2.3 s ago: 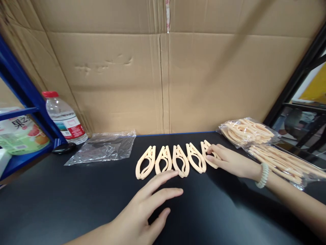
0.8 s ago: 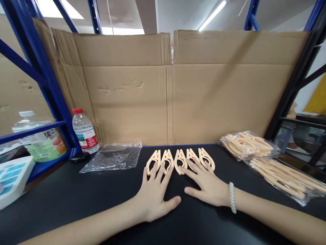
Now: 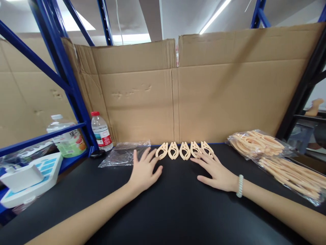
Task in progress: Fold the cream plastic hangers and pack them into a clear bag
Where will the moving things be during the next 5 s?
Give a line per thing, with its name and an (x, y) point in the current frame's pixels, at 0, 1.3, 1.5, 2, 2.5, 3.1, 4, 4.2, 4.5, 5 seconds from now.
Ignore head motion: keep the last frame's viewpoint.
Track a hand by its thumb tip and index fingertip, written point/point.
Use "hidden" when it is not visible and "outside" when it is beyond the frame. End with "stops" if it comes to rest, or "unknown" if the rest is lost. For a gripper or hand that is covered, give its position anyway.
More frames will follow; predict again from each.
clear plastic bag: (124, 154) (121, 153) (130, 149) (186, 164) (193, 194) (191, 196) (189, 197) stops
left hand: (163, 166)/(164, 157) (144, 154)/(135, 146) (142, 149)/(134, 139) (168, 184)/(182, 163) (178, 204)/(195, 199) (176, 195)/(179, 197) (182, 197)/(188, 199) (182, 198)/(188, 201) (183, 198)/(187, 202) (186, 202)/(190, 200)
right hand: (194, 174)/(189, 157) (198, 177)/(192, 165) (198, 177)/(192, 164) (207, 152)/(202, 150) (199, 171)/(190, 163) (200, 210)/(196, 187) (193, 198)/(192, 205) (191, 202)/(192, 205) (191, 203)/(193, 203) (193, 201)/(195, 207)

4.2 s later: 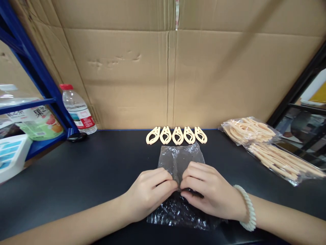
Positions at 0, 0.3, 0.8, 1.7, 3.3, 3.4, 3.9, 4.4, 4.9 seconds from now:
folded cream plastic hanger: (201, 135) (201, 135) (201, 135) (201, 135) (221, 225) outside (186, 181) (187, 169) (189, 172)
right hand: (183, 190)/(184, 192) (183, 191)/(185, 190) (185, 190)/(187, 195) (194, 175)/(188, 167) outside/(245, 224) outside (195, 210)/(185, 199) (196, 190)/(194, 197) (194, 219)/(189, 209)

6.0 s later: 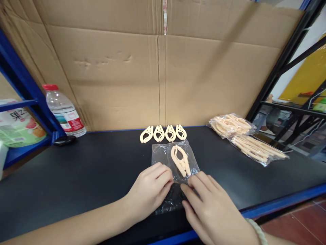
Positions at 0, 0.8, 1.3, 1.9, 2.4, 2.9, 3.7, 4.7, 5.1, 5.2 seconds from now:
folded cream plastic hanger: (181, 132) (181, 132) (179, 131) (187, 136) (196, 138) (224, 188) (183, 162) (183, 159) stops
right hand: (188, 199)/(182, 192) (180, 155)/(175, 160) (182, 142)/(172, 147) (198, 135)/(190, 134) (206, 140)/(199, 140) (261, 195)/(247, 190) (186, 194)/(184, 193) (180, 156)/(183, 155) (177, 130)/(167, 129) (178, 130)/(171, 130)

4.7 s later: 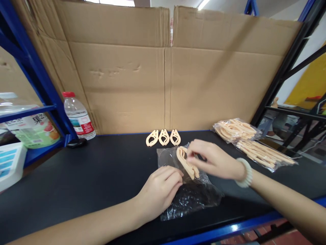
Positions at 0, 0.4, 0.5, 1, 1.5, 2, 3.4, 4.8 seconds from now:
folded cream plastic hanger: (175, 137) (175, 138) (177, 137) (189, 139) (210, 144) (195, 203) (171, 165) (167, 161)
folded cream plastic hanger: (164, 137) (164, 137) (164, 137) (164, 137) (164, 137) (164, 137) (164, 137) (179, 140)
right hand: (186, 159)/(189, 158) (181, 134)/(172, 133) (182, 134)/(176, 134) (200, 138)/(193, 137) (226, 140)/(219, 137) (222, 234)/(199, 231) outside/(171, 185) (186, 139)/(183, 138)

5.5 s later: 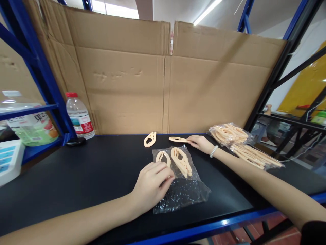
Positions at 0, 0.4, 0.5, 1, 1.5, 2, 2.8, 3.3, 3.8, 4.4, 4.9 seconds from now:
folded cream plastic hanger: (179, 140) (196, 141) (200, 142) (185, 191) (166, 160) (164, 159) stops
folded cream plastic hanger: (150, 140) (150, 140) (150, 140) (150, 140) (150, 140) (150, 140) (150, 140) (159, 137) (189, 137) (191, 152) (180, 155)
right hand: (188, 142)/(184, 142) (205, 140)/(202, 139) (213, 143)/(211, 140) (200, 220)/(194, 227) (172, 187)/(167, 181) (180, 192)/(168, 185) (158, 138)/(147, 135) (167, 136)/(163, 138) (203, 132)/(199, 129) (205, 143)/(201, 138) (192, 152)/(187, 144)

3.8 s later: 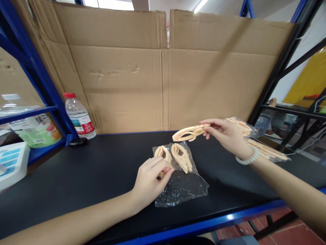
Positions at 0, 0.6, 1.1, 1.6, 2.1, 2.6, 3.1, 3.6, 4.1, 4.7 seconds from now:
clear plastic bag: (178, 175) (179, 174) (179, 174) (178, 174) (176, 174) (174, 173) (177, 173) (175, 173) (173, 165) (172, 161)
folded cream plastic hanger: (190, 133) (192, 148) (180, 152) (210, 172) (180, 165) (180, 157) stops
left hand: (170, 168)/(169, 175) (170, 168)/(172, 174) (172, 168)/(173, 174) (169, 167)/(172, 173) (170, 166)/(172, 170) (170, 167)/(171, 172) (172, 171)/(174, 176) (170, 172)/(171, 178) (171, 174)/(172, 180) (173, 174)/(171, 178)
right hand: (204, 128)/(199, 125) (206, 138)/(202, 134) (192, 149)/(187, 140) (228, 175)/(223, 168) (187, 184)/(184, 184) (179, 176)/(179, 176) (191, 186)/(187, 178) (202, 179)/(201, 186) (196, 159)/(198, 165) (186, 152)/(190, 156)

